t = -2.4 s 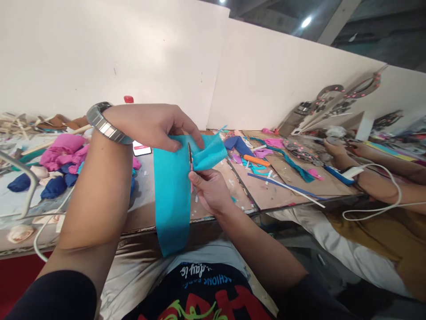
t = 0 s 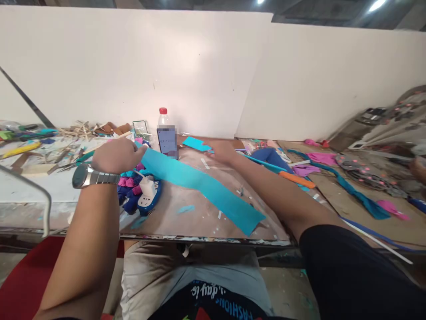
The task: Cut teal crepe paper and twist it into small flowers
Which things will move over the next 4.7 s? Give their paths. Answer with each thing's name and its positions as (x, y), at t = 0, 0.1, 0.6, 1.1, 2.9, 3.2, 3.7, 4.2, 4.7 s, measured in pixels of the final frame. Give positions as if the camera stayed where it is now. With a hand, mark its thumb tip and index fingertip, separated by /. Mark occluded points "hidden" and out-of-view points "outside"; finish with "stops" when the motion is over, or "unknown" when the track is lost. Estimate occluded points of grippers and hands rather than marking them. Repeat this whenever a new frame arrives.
teal crepe paper strip: (198, 181) (196, 184) (186, 182) (186, 182) (186, 182) (181, 185) (182, 183) (179, 180) (178, 183)
teal crepe paper strip: (248, 158) (243, 161) (233, 159) stops
small pink thread snips: (208, 152) (195, 157) (191, 154) (215, 154) (218, 156) stops
left hand: (152, 148)/(137, 160) (147, 147)/(130, 158) (149, 153)/(142, 146) (200, 226)/(204, 205) (259, 187)/(256, 181) (251, 208)/(248, 205) (227, 214)/(223, 195) (224, 206)/(217, 194) (225, 209)/(223, 192)
right hand: (207, 154)/(202, 144) (198, 159)/(189, 149) (195, 155)/(187, 144) (216, 156)/(216, 150) (220, 181)/(216, 181) (221, 182)/(218, 177) (222, 182)/(220, 175) (222, 181)/(224, 181) (221, 183)/(225, 185)

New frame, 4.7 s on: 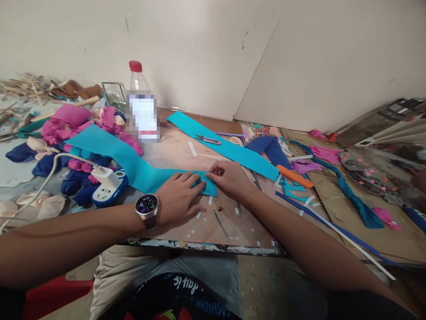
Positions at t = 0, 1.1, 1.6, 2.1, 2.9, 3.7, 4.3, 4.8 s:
right hand: (207, 174)/(211, 176) (209, 177)/(203, 176) (205, 177)/(205, 178) (208, 176)/(199, 176) (206, 177)/(205, 174) (209, 176)/(203, 176) (214, 176)/(212, 177) (211, 175)/(209, 180)

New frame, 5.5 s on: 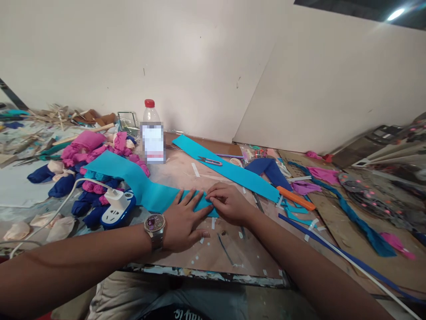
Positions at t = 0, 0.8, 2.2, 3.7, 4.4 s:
left hand: (211, 234)/(214, 205) (211, 235)/(215, 204) (210, 233)/(214, 205) (209, 232)/(212, 205) (209, 229)/(203, 199)

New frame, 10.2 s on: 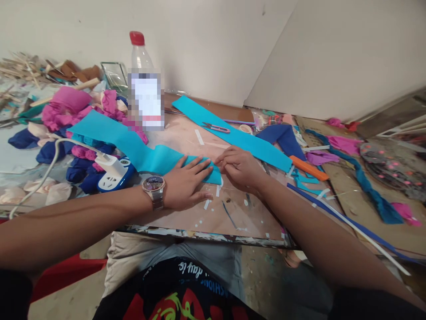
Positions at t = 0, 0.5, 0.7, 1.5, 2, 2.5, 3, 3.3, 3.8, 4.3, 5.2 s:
right hand: (227, 166)/(221, 175) (228, 164)/(221, 172) (225, 164)/(214, 164) (218, 163)/(212, 161) (220, 165)/(210, 169) (223, 167)/(208, 168) (223, 169)/(208, 168) (221, 168)/(208, 168) (222, 170)/(207, 168) stops

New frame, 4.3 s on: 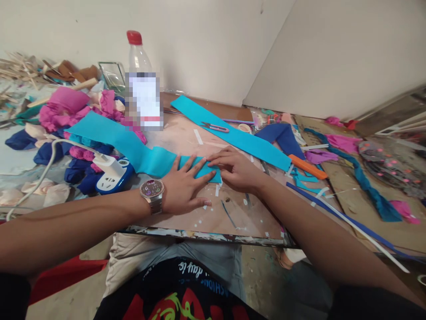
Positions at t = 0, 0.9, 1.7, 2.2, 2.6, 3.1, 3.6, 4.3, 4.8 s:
left hand: (213, 203)/(216, 173) (212, 203)/(215, 173) (212, 198)/(210, 168) (213, 194)/(209, 169) (213, 191)/(208, 163) (212, 192)/(210, 167) (212, 192)/(210, 168) unknown
right hand: (221, 170)/(206, 168) (222, 171)/(204, 168) (222, 170)/(203, 167) (221, 168)/(208, 168) (222, 168)/(208, 170) (223, 168)/(209, 169) (227, 164)/(222, 172) (215, 165)/(211, 161) (217, 162)/(207, 164)

